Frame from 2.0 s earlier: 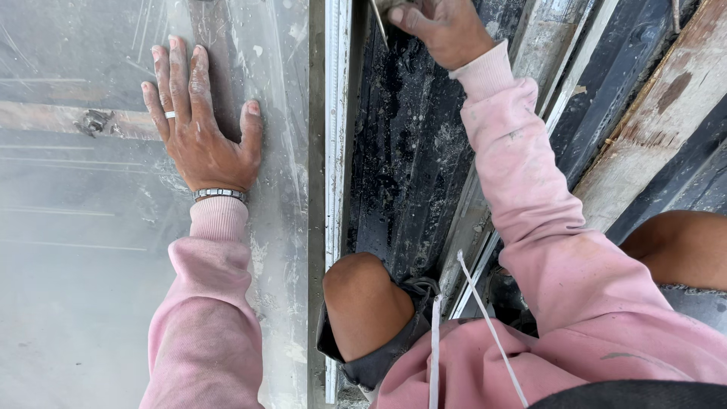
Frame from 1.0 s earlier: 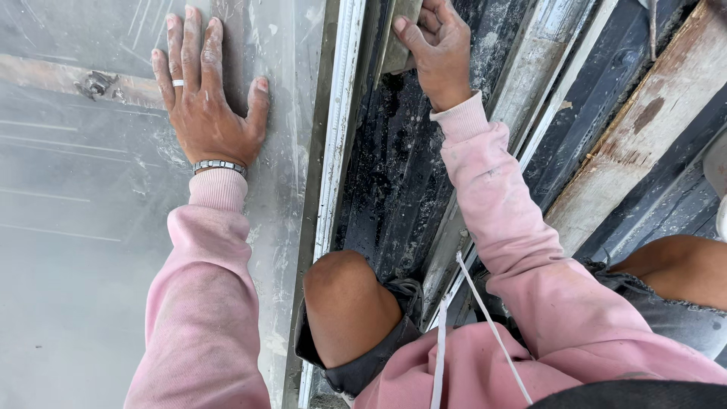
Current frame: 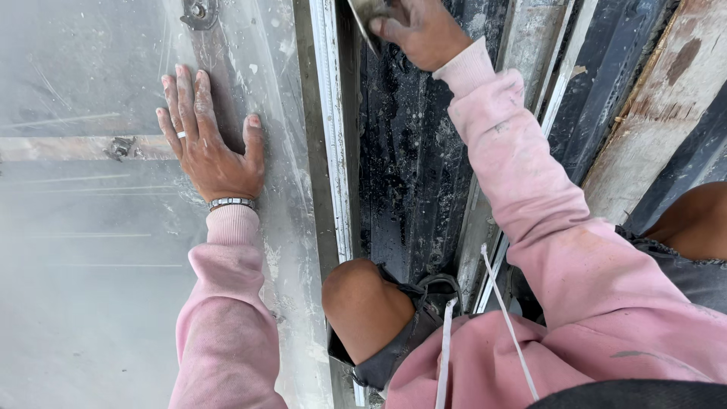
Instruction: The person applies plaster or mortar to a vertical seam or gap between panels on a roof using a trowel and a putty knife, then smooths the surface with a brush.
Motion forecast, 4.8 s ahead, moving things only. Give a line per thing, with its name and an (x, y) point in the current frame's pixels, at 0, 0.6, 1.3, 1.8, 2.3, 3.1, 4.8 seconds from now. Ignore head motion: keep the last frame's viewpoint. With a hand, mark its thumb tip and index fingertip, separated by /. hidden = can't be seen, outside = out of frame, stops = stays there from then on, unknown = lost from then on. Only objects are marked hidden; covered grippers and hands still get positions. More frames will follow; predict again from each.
rectangular plastering float: (368, 18) (404, 123) (403, 52) (388, 57) (375, 62) (395, 140) (393, 158)
left hand: (253, 112)/(201, 74) (255, 108)/(204, 63) (259, 108)/(207, 57) (263, 114)/(215, 64) (255, 112)/(207, 71) (267, 115)/(218, 76) unknown
right hand: (368, 28)/(367, 14) (413, 144)/(408, 108) (421, 25)/(412, 11) unknown

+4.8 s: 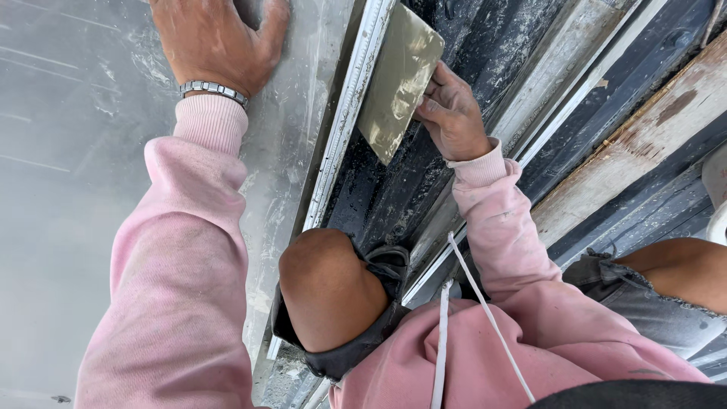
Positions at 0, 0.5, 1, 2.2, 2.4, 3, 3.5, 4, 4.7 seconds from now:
rectangular plastering float: (400, 82) (374, 136) (420, 6) outside outside outside outside outside outside
right hand: (414, 96)/(412, 59) (394, 136)/(392, 99) (428, 39)/(426, 17) outside outside outside outside outside outside

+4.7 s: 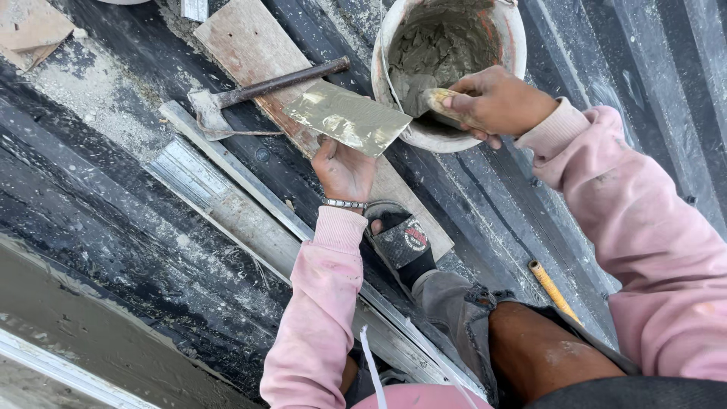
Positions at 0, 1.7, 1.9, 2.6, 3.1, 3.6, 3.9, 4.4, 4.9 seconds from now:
rectangular plastering float: (346, 117) (270, 210) (220, 263) (251, 255) (251, 262) (251, 267) (239, 259) (203, 257) (102, 339)
pointed trowel with wooden handle: (429, 98) hidden (440, 45) (426, 49) (442, 62) (361, 165) (351, 195) (297, 226) (162, 247)
left hand: (331, 131)/(339, 101) (250, 256)/(241, 220) (213, 304)/(192, 260) (225, 299)/(218, 239) (222, 280)/(235, 239) (236, 287)/(243, 263) (212, 282)/(238, 250) (183, 282)/(194, 244) (89, 375)/(87, 331)

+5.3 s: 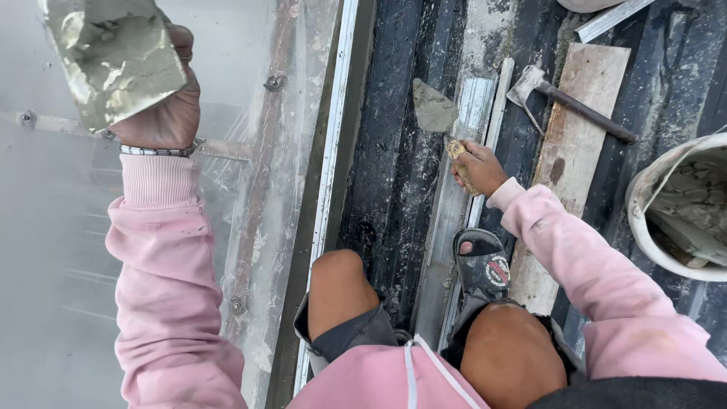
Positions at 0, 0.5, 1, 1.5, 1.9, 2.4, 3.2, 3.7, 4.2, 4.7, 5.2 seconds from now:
rectangular plastering float: (111, 55) (164, 282) (190, 266) (187, 257) (177, 262) (196, 252) (191, 267) (193, 259) stops
pointed trowel with wooden handle: (444, 127) (347, 113) (342, 126) (357, 121) (357, 114) (338, 174) (351, 160) (355, 150) (362, 147) (367, 135) (354, 167)
left hand: (98, 60)/(142, 25) (167, 275)/(181, 241) (187, 266)/(204, 225) (186, 255)/(205, 222) (179, 269)/(196, 233) (198, 249)/(211, 217) (188, 267)/(205, 230) (186, 262)/(207, 226) stops
right hand: (454, 155)/(449, 150) (359, 146)/(370, 130) (346, 153)/(360, 138) (365, 146)/(376, 137) (363, 135)/(369, 125) (345, 195)/(359, 184) (366, 178)/(373, 158) (356, 174)/(367, 166) (367, 164)/(374, 158) (369, 156)/(378, 148) (359, 184)/(374, 177)

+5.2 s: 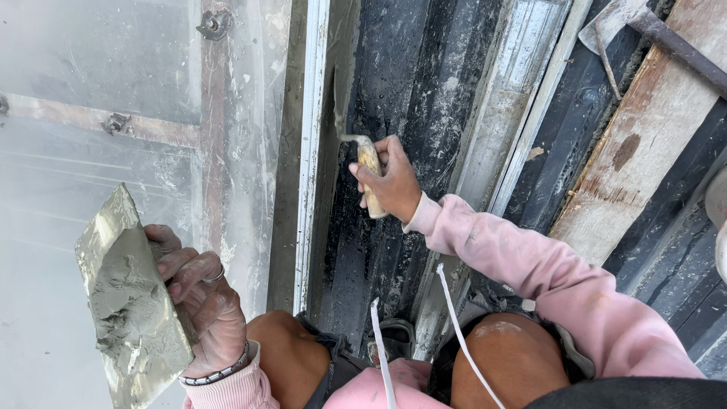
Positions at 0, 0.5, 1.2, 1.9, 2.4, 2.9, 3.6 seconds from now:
rectangular plastering float: (133, 298) (148, 302) (171, 258) (333, 195) (383, 212) (459, 211) (491, 226)
pointed trowel with wooden handle: (349, 136) (387, 76) (413, 183) (601, 215) (703, 233) (533, 218) (541, 239)
left hand: (120, 304)/(151, 247) (135, 293)/(167, 244) (146, 266)/(184, 209) (307, 213)/(322, 173) (361, 230)/(373, 179) (429, 207)/(453, 195) (460, 220)/(487, 208)
right hand: (355, 159)/(374, 150) (386, 97)/(398, 93) (422, 214)/(427, 193) (587, 254)/(576, 245) (713, 272)/(667, 257) (572, 243)/(587, 206) (596, 261)/(535, 258)

